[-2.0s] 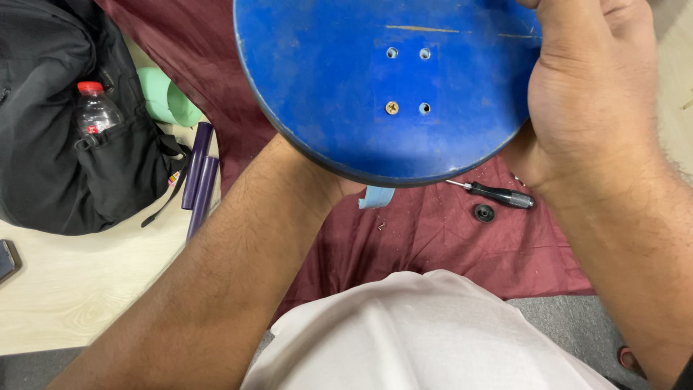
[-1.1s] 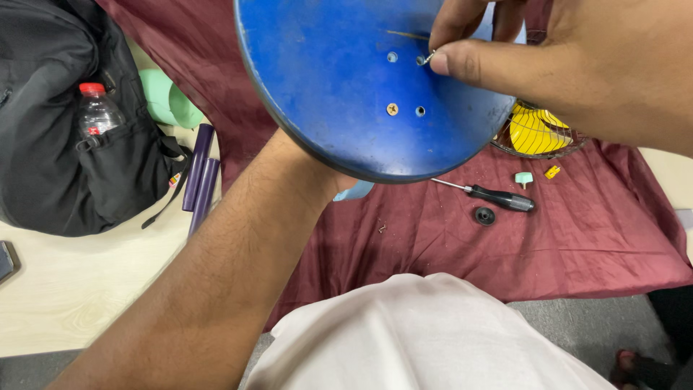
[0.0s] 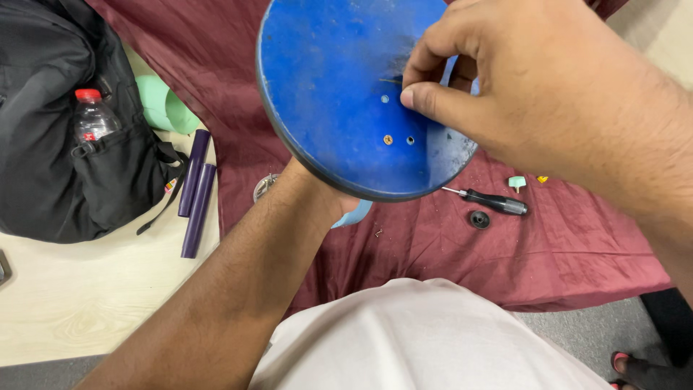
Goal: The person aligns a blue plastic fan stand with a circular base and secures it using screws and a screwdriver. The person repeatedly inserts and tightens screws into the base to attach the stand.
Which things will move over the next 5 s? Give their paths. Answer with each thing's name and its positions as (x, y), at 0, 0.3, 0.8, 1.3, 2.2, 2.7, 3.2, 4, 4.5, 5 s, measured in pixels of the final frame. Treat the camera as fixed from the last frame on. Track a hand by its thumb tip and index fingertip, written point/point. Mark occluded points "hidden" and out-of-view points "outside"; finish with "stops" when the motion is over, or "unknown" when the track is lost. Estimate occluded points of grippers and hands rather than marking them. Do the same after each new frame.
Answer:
blue round fan base with light blue stand: (366, 87) (350, 86) (333, 100) (324, 108) (320, 123) (303, 112) (301, 117) (244, 140) (249, 140) (246, 147)
black-handled screwdriver: (484, 199) (484, 199) (484, 199) (484, 199) (484, 199) (484, 199) (470, 189) (361, 163) (349, 165) (348, 161)
small metal screw: hidden hidden hidden hidden hidden (333, 122) (326, 125) (288, 152) (271, 162) (274, 166)
left hand: (394, 87)/(415, 92) (388, 88)/(406, 90) (387, 110)/(404, 107) (362, 118)/(377, 115) (328, 137)/(338, 137) (310, 112)/(320, 109) (289, 155)/(298, 149) (252, 136)/(259, 127) (251, 145)/(257, 134) (255, 153)/(255, 139)
right hand: (413, 102)/(419, 83) (400, 100)/(402, 80) (380, 117)/(375, 99) (356, 123)/(369, 108) (348, 139)/(364, 129) (513, 70)/(509, 76) (492, 206)/(498, 186) (414, 165)/(410, 134) (412, 166)/(408, 133) (405, 157)/(410, 141)

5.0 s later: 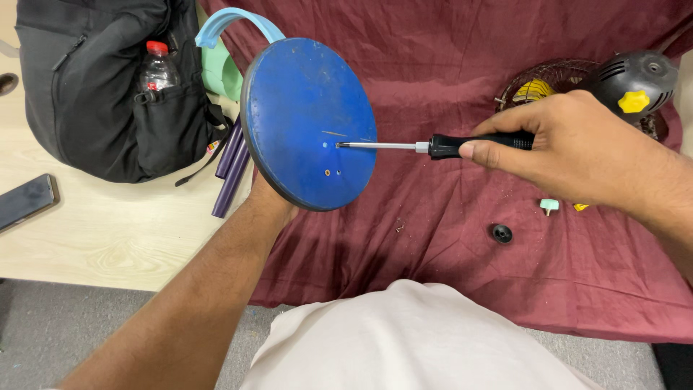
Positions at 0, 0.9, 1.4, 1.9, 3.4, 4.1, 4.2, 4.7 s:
blue round fan base with light blue stand: (309, 124) (303, 126) (290, 125) (287, 128) (302, 139) (303, 140) (299, 138) (294, 129)
black-handled screwdriver: (441, 146) (426, 140) (415, 144) (412, 149) (419, 133) (431, 134) stops
small metal screw: (338, 145) (330, 147) (318, 146) (314, 148) (326, 159) (328, 159) (325, 157) (323, 149)
left hand: (316, 131)/(317, 118) (311, 135)/(312, 129) (289, 135)/(293, 122) (288, 134)/(293, 120) (306, 146)/(308, 132) (315, 162)/(313, 151) (309, 150)/(311, 139) (307, 149)/(306, 136)
right hand: (472, 157)/(476, 144) (470, 135)/(472, 130) (464, 133)/(457, 126) (468, 158)/(468, 125) (513, 95)/(499, 83) (505, 128)/(484, 100) (496, 121)/(477, 100) (513, 113)/(501, 127)

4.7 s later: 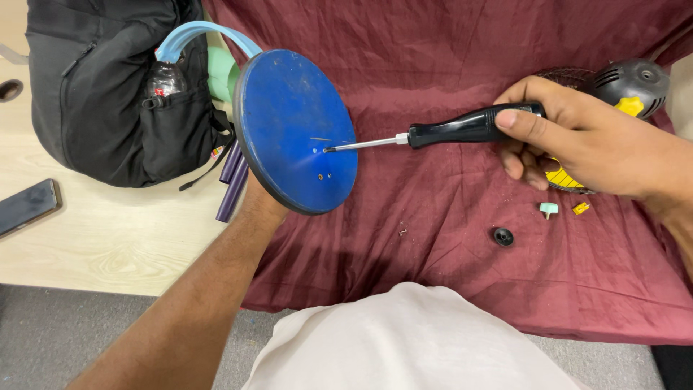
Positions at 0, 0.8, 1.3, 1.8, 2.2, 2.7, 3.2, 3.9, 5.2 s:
blue round fan base with light blue stand: (296, 131) hidden hidden hidden hidden hidden (298, 127) (299, 137) (296, 160)
black-handled screwdriver: (433, 133) (431, 125) (430, 134) (435, 127) (430, 134) (439, 123) (436, 119) (425, 147) (413, 154)
small metal screw: (325, 151) (328, 152) (322, 150) (328, 152) (321, 143) (330, 146) (328, 147) (324, 154) (317, 175)
right hand: (510, 119)/(498, 133) (506, 86)/(488, 107) (503, 106)/(498, 147) (503, 104)/(490, 122) (508, 133)/(494, 137) (506, 112)/(498, 103) (505, 108)/(494, 91) (479, 161)/(473, 138) (460, 162)/(452, 143)

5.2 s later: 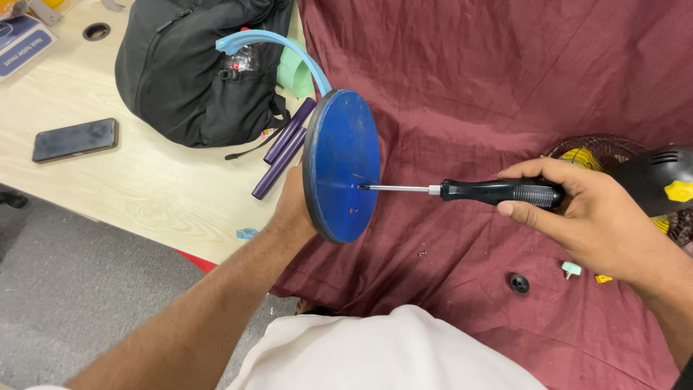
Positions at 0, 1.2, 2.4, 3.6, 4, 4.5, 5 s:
blue round fan base with light blue stand: (341, 166) (341, 149) (362, 174) (364, 189) (352, 196) (366, 193) (364, 179)
black-handled screwdriver: (460, 191) (458, 202) (480, 230) (478, 232) (472, 239) (480, 240) (518, 234)
small metal screw: (360, 186) (359, 173) (379, 198) (382, 210) (375, 214) (386, 214) (379, 200)
left hand: (350, 184)/(348, 178) (349, 171)/(345, 160) (370, 198)/(371, 189) (368, 211)/(369, 202) (359, 212)/(361, 205) (374, 210)/(377, 200) (375, 185)/(377, 178)
right hand: (507, 211)/(503, 190) (506, 198)/(512, 243) (519, 255)/(521, 235) (513, 247)/(520, 235) (507, 266)/(506, 251) (526, 235)/(514, 267) (566, 265)/(540, 257)

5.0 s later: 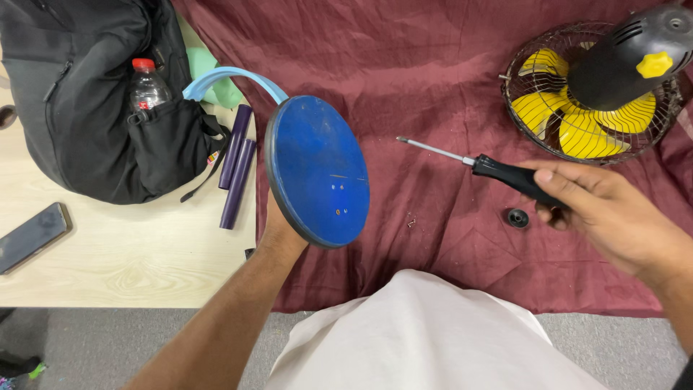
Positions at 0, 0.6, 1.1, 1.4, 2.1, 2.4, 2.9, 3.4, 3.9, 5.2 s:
blue round fan base with light blue stand: (317, 171) (323, 158) (317, 143) (312, 134) (263, 150) (267, 147) (303, 131) (328, 117) (346, 106) (340, 118)
black-handled screwdriver: (487, 167) (477, 196) (476, 201) (478, 200) (487, 199) stops
small metal screw: (341, 186) (349, 172) (344, 150) (333, 136) (293, 161) (296, 159) (330, 142) (352, 132) (370, 116) hidden
small metal screw: (410, 222) (410, 222) (410, 222) (410, 222) (410, 222) (420, 216) (405, 148) (417, 95) (451, 56) hidden
left hand: (330, 173)/(331, 165) (330, 168)/(334, 159) (323, 153)/(324, 144) (307, 148)/(311, 148) (274, 159)/(282, 154) (272, 161)/(280, 159) (305, 147)/(311, 142) (358, 135)/(365, 130) (358, 125)/(369, 121) (354, 151)/(360, 150)
right hand: (544, 180)/(519, 180) (491, 220)/(502, 198) (493, 220)/(503, 202) (495, 219)/(508, 201) (426, 222)/(424, 205) (427, 219)/(425, 212) (411, 158)/(409, 146) (424, 98)/(431, 85) (460, 57)/(462, 53) (368, 146)/(362, 136)

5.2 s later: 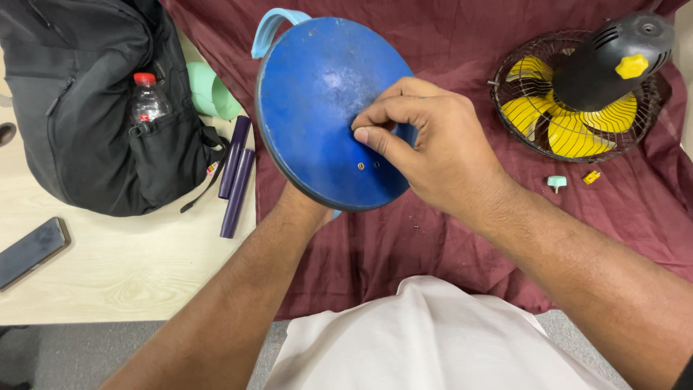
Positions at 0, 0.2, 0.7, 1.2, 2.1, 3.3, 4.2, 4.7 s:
blue round fan base with light blue stand: (337, 114) (338, 117) (333, 129) (341, 137) (337, 111) (297, 113) (310, 131) (311, 147)
black-handled screwdriver: (483, 194) (483, 194) (483, 194) (483, 194) (483, 194) (434, 123) (438, 133) (444, 149)
small metal screw: hidden hidden hidden hidden (362, 119) (326, 123) (339, 150) (338, 167)
small metal screw: hidden hidden hidden hidden (344, 122) (309, 125) (329, 148) (325, 168)
left hand: (351, 146)/(357, 145) (350, 144)/(355, 141) (338, 145)/(342, 141) (349, 152)/(351, 146) (360, 131)/(364, 123) (320, 137)/(321, 126) (323, 159)/(322, 143) (310, 158)/(313, 145)
right hand: (363, 134)/(357, 125) (360, 135)/(365, 129) (349, 150)/(356, 139) (358, 157)/(377, 154) (434, 69)/(411, 64) (468, 144)/(467, 107) (484, 160)/(468, 112) (490, 162)/(482, 124)

